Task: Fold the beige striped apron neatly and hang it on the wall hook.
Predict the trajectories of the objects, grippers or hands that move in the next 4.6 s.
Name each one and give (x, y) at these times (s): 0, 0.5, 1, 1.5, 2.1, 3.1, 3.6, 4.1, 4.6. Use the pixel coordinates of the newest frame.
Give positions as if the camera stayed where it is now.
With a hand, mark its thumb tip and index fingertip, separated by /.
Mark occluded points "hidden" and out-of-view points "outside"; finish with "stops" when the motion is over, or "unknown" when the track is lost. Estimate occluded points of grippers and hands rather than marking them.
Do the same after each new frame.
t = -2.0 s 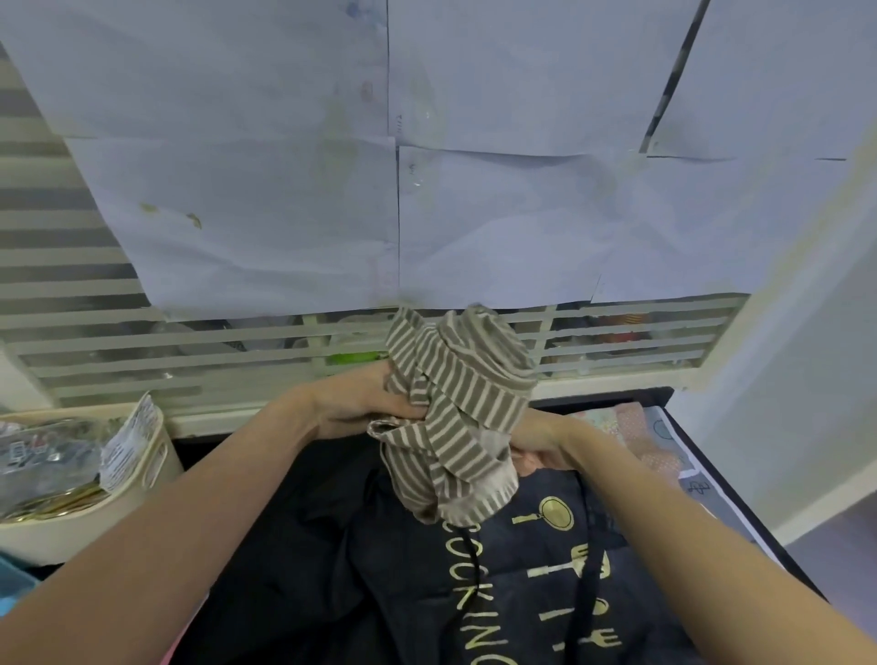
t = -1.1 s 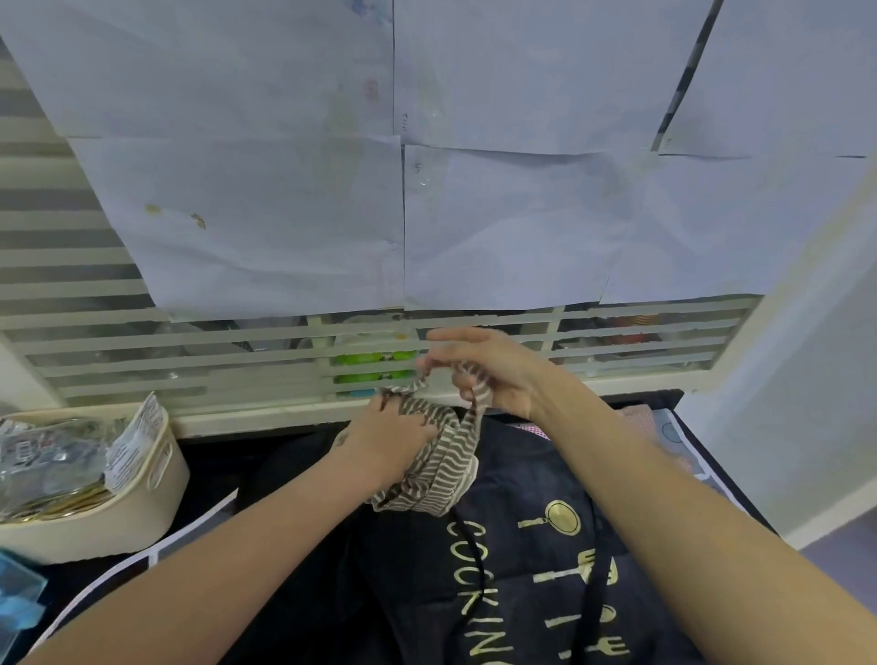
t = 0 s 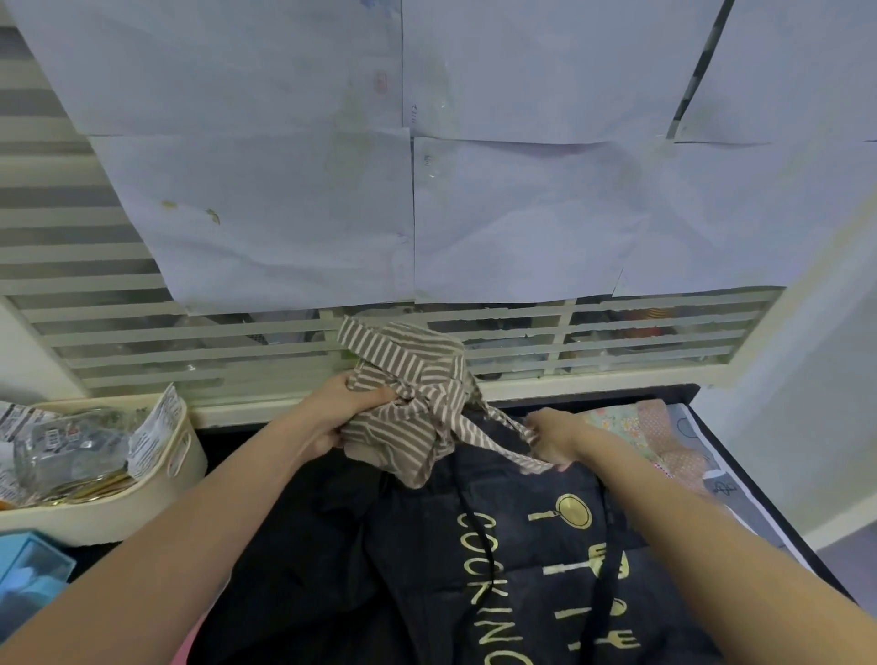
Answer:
beige striped apron: (408, 398) (430, 448) (406, 390) (393, 391) (386, 366) (405, 324) (392, 388) (432, 457) (437, 460)
left hand: (401, 392)/(393, 383) (434, 411)/(418, 411) (394, 360)/(391, 368) (383, 342)/(410, 345) (377, 325)/(357, 321) (397, 287)/(388, 274) (402, 361)/(386, 326) (441, 423)/(454, 395) (431, 375)/(440, 367)
right hand: (531, 460)/(527, 428) (438, 361)/(447, 377) (480, 414)/(500, 383) (427, 442)/(407, 422) (497, 458)/(491, 450) (414, 415)/(423, 405) (420, 320)/(423, 328) (423, 444)/(399, 382) (431, 439)/(427, 418)

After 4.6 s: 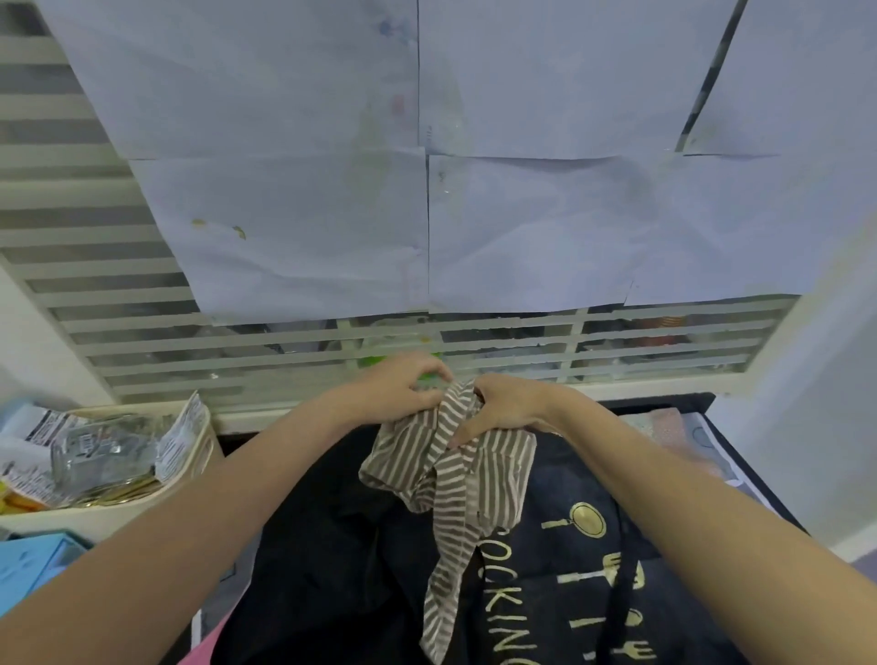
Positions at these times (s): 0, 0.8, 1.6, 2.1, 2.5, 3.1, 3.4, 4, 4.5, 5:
beige striped apron: (452, 466) (477, 454) (506, 448) (481, 436) (478, 418) (490, 351) (496, 399) (447, 347) (407, 312) (399, 344)
left hand: (446, 383)/(454, 375) (443, 408)/(447, 404) (443, 388)/(451, 389) (443, 374)/(444, 384) (417, 374)/(412, 381) (459, 396)/(470, 387) (496, 400)/(503, 302) (458, 325)/(441, 316) (392, 296)/(392, 289) (402, 323)/(380, 309)
right hand: (446, 446)/(441, 425) (463, 431)/(491, 408) (490, 425)/(497, 385) (486, 417)/(476, 391) (504, 400)/(476, 365) (502, 327)/(506, 307) (477, 376)/(464, 337) (469, 404)/(472, 389) (513, 371)/(514, 365) (533, 323)/(500, 311)

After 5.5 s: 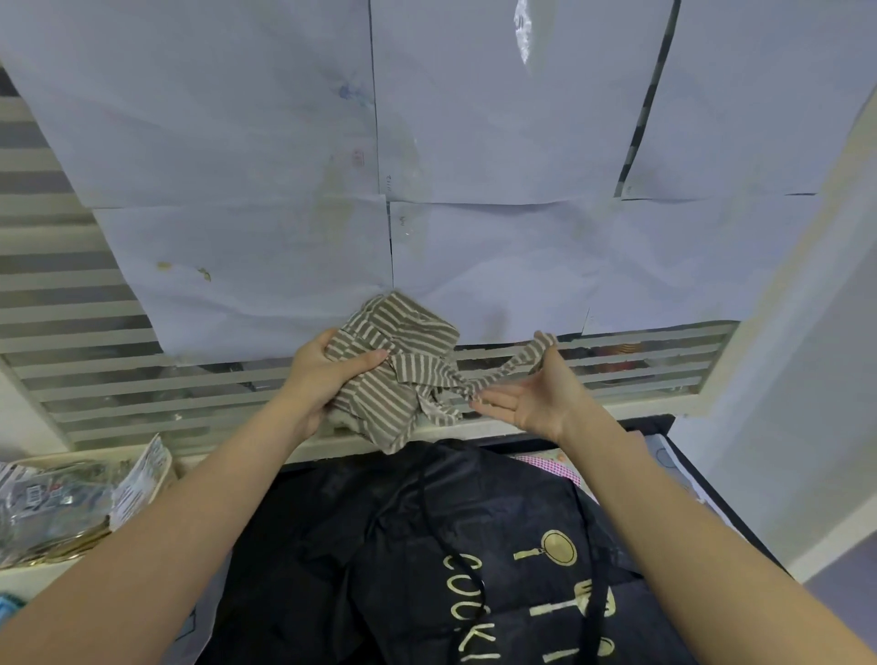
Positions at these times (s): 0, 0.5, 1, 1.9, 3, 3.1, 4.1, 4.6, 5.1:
beige striped apron: (392, 370) (427, 406) (434, 414) (466, 436) (501, 395) (512, 374) (454, 384) (463, 383) (460, 399)
left hand: (388, 355)/(368, 337) (422, 386)/(422, 348) (440, 389)/(431, 364) (458, 371)/(451, 352) (435, 407)/(440, 392) (434, 402)/(433, 360) (446, 370)/(435, 355) (442, 351)/(467, 358) (456, 386)/(460, 371)
right hand: (526, 328)/(489, 381) (479, 328)/(461, 360) (454, 381)/(454, 368) (475, 409)/(471, 407) (520, 391)/(513, 390) (523, 377)/(522, 375) (443, 388)/(472, 387) (471, 376)/(457, 367) (450, 405)/(448, 399)

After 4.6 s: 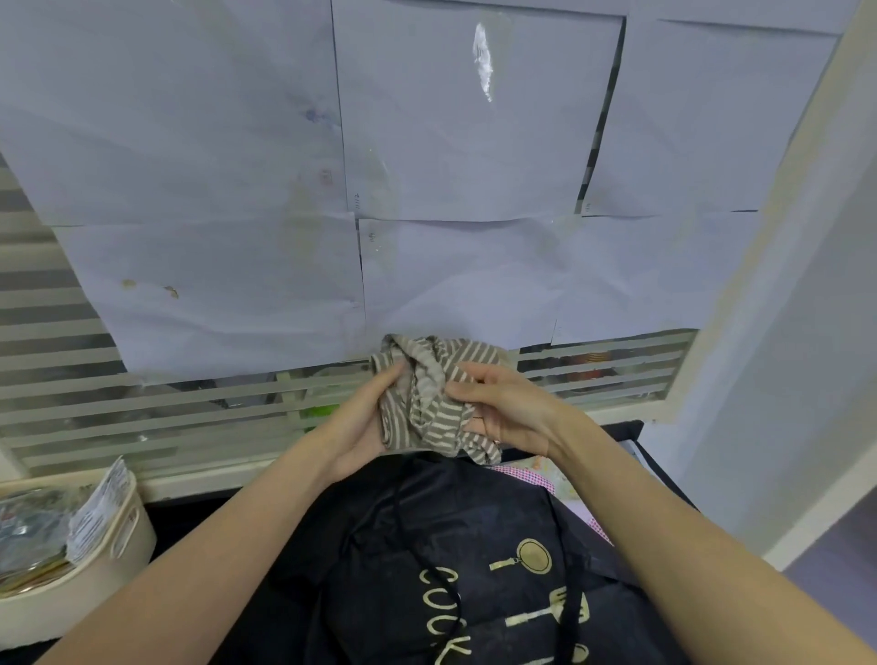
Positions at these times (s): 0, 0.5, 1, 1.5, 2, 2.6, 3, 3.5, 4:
beige striped apron: (432, 395) (429, 410) (427, 408) (453, 416) (462, 412) (451, 381) (435, 366) (435, 263) (376, 243)
left hand: (410, 364)/(437, 370) (426, 398)/(430, 383) (404, 410)/(406, 376) (419, 422)/(433, 373) (443, 437)/(444, 405) (422, 400)/(425, 363) (406, 313)/(404, 303) (389, 283)/(389, 213) (335, 160)/(339, 185)
right hand: (438, 388)/(426, 379) (419, 417)/(417, 411) (451, 406)/(469, 402) (484, 350)/(501, 362) (480, 340)/(505, 348) (439, 303)/(452, 333) (451, 278)/(465, 295) (483, 186)/(467, 180) (384, 143)/(390, 152)

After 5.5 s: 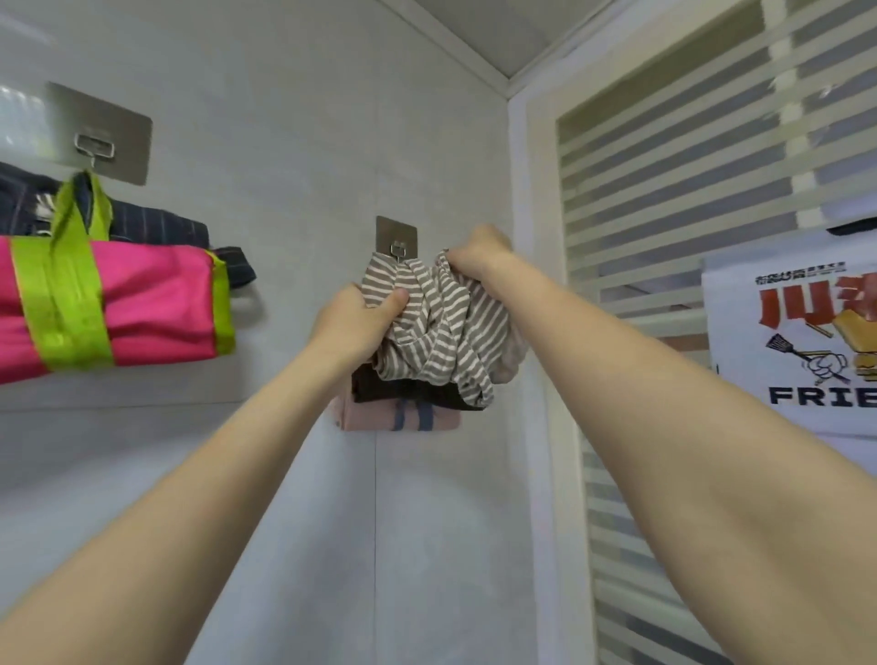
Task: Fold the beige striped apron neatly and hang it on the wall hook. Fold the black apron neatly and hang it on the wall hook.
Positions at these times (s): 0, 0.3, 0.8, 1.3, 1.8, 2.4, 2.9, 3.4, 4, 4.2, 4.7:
beige striped apron: (438, 322) (406, 314) (402, 339) (424, 335) hidden hidden hidden hidden hidden hidden hidden
left hand: (414, 285)/(399, 305) (376, 291)/(353, 297) (376, 314)/(350, 321) (374, 316)/(352, 278) outside unknown
right hand: (444, 247)/(455, 250) (413, 245)/(421, 242) (446, 272)/(441, 264) (479, 331)/(486, 298) outside unknown

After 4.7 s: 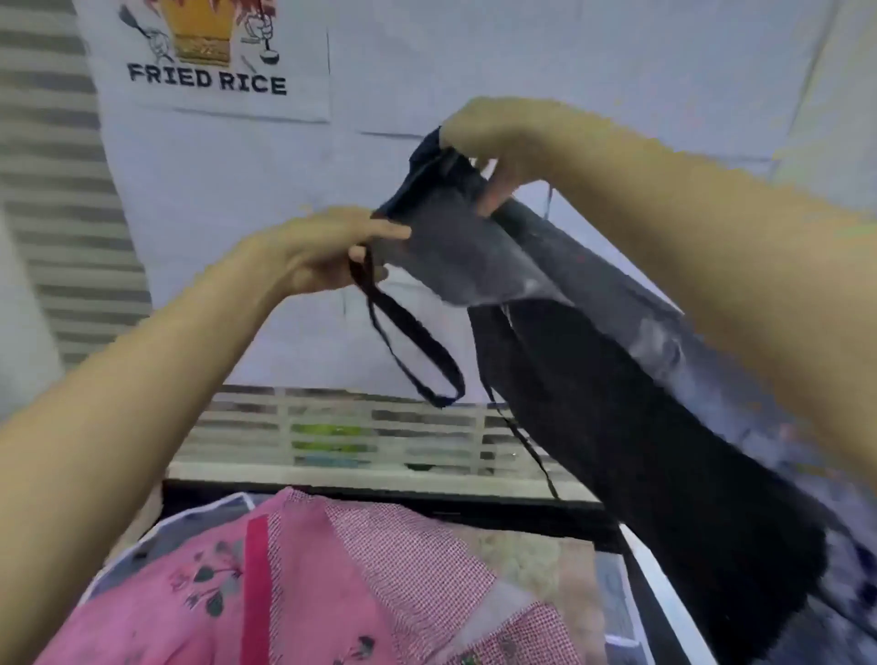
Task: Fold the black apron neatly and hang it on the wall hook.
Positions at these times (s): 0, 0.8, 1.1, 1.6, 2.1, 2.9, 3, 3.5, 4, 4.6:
black apron with gold COOKING print: (630, 391) (366, 601) (380, 607) (363, 596) (373, 604) (358, 626) (346, 634) (372, 638) (419, 649) (419, 644)
left hand: (416, 234)/(403, 237) outside/(325, 647) outside (304, 658)/(315, 664) (306, 664)/(301, 631) outside (294, 657)/(306, 649) outside outside outside
right hand: (445, 154)/(442, 159) outside outside outside outside/(487, 636) outside outside outside outside (586, 641)/(607, 631)

